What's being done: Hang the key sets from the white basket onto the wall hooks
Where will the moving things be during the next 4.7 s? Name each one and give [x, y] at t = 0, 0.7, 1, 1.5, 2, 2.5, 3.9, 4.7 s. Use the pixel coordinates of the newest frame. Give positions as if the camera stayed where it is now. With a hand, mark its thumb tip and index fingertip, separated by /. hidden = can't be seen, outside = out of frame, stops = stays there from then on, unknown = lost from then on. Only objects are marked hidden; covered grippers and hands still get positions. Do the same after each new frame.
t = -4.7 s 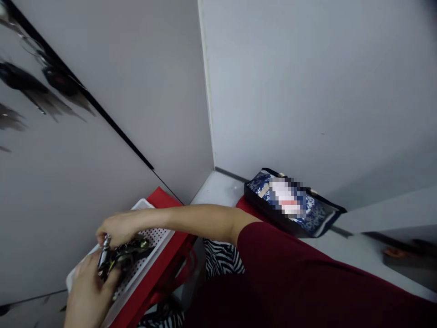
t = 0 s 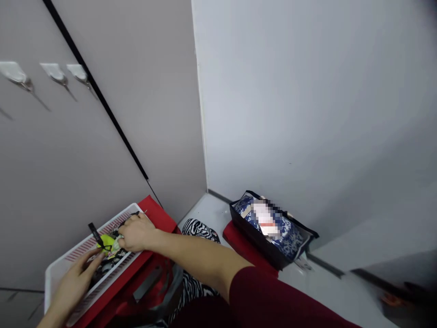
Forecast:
key set with neon green tag and black strap: [106, 242] [106, 242] [106, 242] [114, 252] [109, 254] [92, 253] [56, 277] [41, 293]
left hand: [104, 252]/[105, 253] [100, 260]/[102, 262] [93, 272]/[99, 270] [76, 290]/[85, 281] [82, 295]/[80, 272] [47, 294]/[40, 285] outside outside
right hand: [118, 243]/[122, 236] [127, 246]/[129, 239] [120, 252]/[121, 244] [113, 263]/[113, 261] [89, 284]/[87, 269] [77, 271]/[71, 266] outside/[11, 300] outside

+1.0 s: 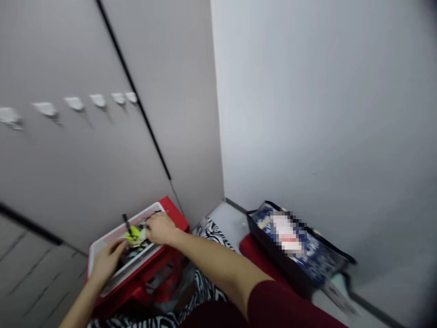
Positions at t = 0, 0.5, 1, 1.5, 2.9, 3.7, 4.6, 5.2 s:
key set with neon green tag and black strap: [134, 235] [141, 236] [138, 238] [127, 233] [105, 241] [97, 249] [81, 245] [25, 232]
left hand: [128, 243]/[130, 244] [115, 254]/[121, 249] [118, 261]/[117, 243] [100, 250]/[96, 243] [74, 260]/[69, 250] [60, 231]/[72, 239] [52, 235]/[63, 228] outside
right hand: [147, 232]/[148, 227] [142, 240]/[141, 239] [124, 252]/[123, 242] [118, 238]/[115, 234] [76, 238]/[87, 240] [63, 226]/[58, 211] [28, 227]/[34, 214] outside

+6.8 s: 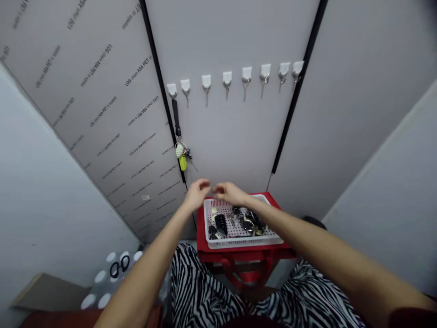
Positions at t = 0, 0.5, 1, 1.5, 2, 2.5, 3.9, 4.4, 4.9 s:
black car fob with leather strap: [221, 223] [222, 226] [232, 193] [222, 206] [214, 200] [196, 151] [195, 127] [206, 146] [206, 146]
left hand: [207, 189]/[210, 183] [212, 219]/[219, 212] [216, 213]/[220, 211] [215, 184]/[214, 185] [215, 169]/[213, 168] [191, 124]/[190, 123] [201, 136]/[196, 128] [245, 218]/[240, 210] unknown
right hand: [215, 196]/[212, 193] [220, 230]/[219, 220] [242, 185]/[241, 182] [232, 200]/[230, 195] [210, 162]/[209, 166] [178, 114]/[180, 111] [204, 125]/[203, 127] [248, 214]/[247, 208] [252, 205]/[245, 199]

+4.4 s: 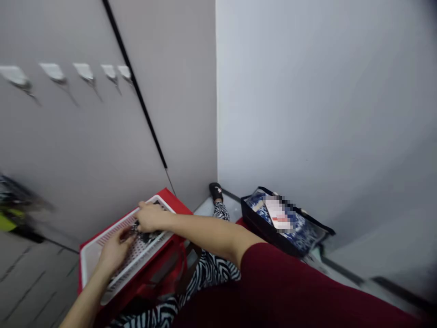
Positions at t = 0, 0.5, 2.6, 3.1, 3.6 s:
right hand: [137, 229]/[138, 222] [137, 218]/[132, 214] [142, 239]/[143, 235] [116, 232]/[119, 227] [137, 213]/[135, 207]

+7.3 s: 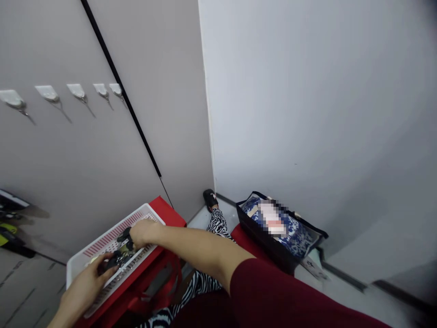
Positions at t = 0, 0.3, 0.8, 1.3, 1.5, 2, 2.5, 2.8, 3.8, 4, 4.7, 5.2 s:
black keys with silver clip: [117, 256] [115, 247] [95, 249] [78, 242] [74, 239] [62, 231] [60, 233] [23, 272] outside outside [4, 159] [4, 159]
left hand: [113, 265]/[113, 259] [105, 256]/[106, 254] [84, 251]/[85, 247] [62, 256]/[63, 243] [76, 256]/[69, 228] [55, 245]/[43, 229] [24, 251]/[40, 245] [15, 245]/[35, 236] outside outside [42, 202]/[34, 192] [112, 259]/[113, 246]

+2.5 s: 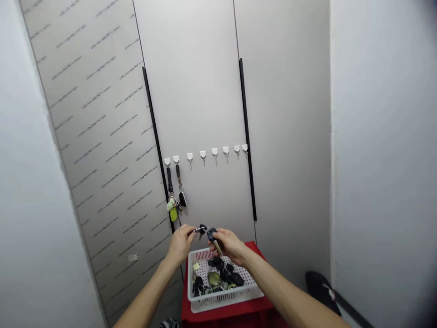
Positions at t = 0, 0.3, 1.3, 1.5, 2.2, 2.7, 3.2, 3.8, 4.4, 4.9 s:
black keys with silver clip: [207, 232] [193, 245] [188, 181] [187, 177] [193, 180] stops
key set with oval brass pendant: [214, 279] [214, 279] [214, 279] [214, 279] [214, 279] [214, 279] [214, 279] [214, 279] [210, 263] [210, 240]
left hand: [196, 233]/[199, 234] [196, 228]/[201, 228] [190, 181]/[187, 177] [189, 177]/[187, 173] [199, 208]/[196, 200] [214, 275]/[215, 264] [209, 270]/[210, 256] [211, 270]/[214, 260] [213, 269]/[214, 265] [212, 239]/[209, 237]
right hand: [213, 234]/[212, 236] [205, 239]/[202, 237] [185, 171]/[183, 174] [185, 166]/[184, 170] [201, 190]/[199, 189] [227, 273]/[224, 270] [232, 250]/[229, 255] [221, 259]/[217, 261] [233, 250]/[232, 254] [216, 256]/[212, 258]

